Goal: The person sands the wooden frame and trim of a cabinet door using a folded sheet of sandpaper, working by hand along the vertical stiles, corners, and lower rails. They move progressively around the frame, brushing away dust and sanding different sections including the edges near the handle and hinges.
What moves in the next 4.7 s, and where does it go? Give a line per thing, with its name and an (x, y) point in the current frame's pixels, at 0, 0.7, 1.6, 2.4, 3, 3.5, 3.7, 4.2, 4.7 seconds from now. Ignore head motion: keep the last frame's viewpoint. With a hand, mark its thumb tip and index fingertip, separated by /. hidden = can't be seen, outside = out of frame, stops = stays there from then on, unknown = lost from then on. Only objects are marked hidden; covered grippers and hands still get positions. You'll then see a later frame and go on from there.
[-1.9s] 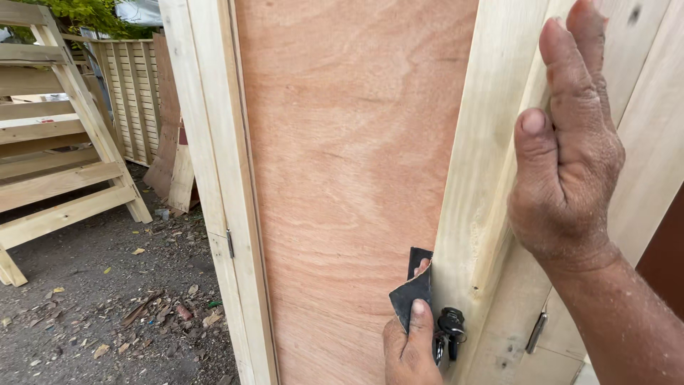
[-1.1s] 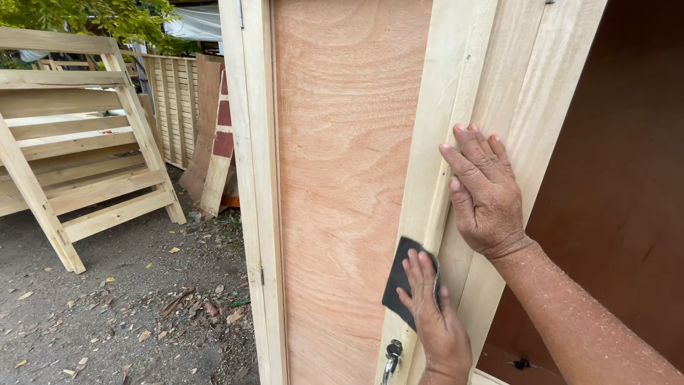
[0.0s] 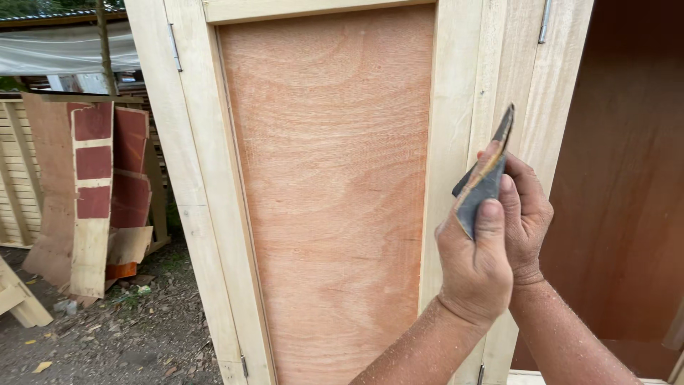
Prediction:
folded dark gray sandpaper sheet: (484, 176) (537, 178) (504, 340) (523, 359) outside (515, 382) (528, 362) (519, 375) (500, 379)
left hand: (487, 207)/(489, 169) (483, 161)/(507, 154) (484, 218)/(501, 180) (548, 263)/(561, 220) (552, 276)/(569, 223) (545, 281)/(568, 224) (532, 271)/(565, 212) (529, 259)/(561, 207) (507, 273)/(552, 238)
right hand: (500, 174)/(489, 153) (573, 212)/(570, 187) (467, 355)/(487, 317) (495, 357)/(528, 337) outside/(507, 378) (479, 369)/(525, 368) (486, 353)/(531, 342) (478, 369)/(519, 361) (459, 380)/(490, 372)

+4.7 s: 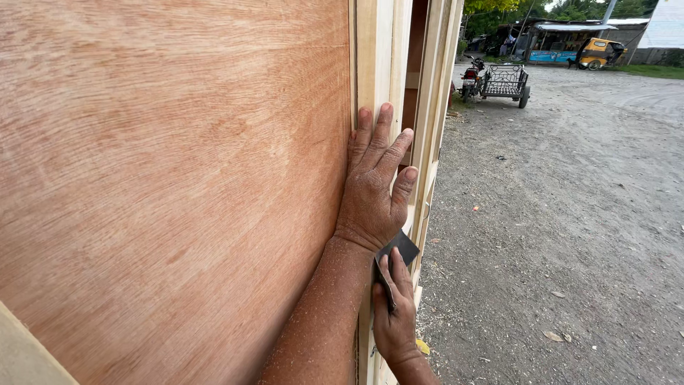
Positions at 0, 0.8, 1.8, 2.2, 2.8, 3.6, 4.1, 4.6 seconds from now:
folded dark gray sandpaper sheet: (395, 255) (407, 268) (423, 218) (415, 249) (413, 232) (409, 261) (411, 239) (409, 228)
left hand: (418, 165)/(412, 133) (416, 166)/(414, 135) (401, 161)/(410, 135) (393, 190)/(386, 146) (384, 210)/(382, 171) (389, 223)/(387, 186) stops
right hand: (378, 281)/(383, 259) (383, 275)/(381, 263) (380, 221)/(383, 227) (383, 256)/(381, 251) (386, 257)/(383, 250) (390, 285)/(385, 280) (387, 271)/(385, 270) (388, 264)/(385, 259)

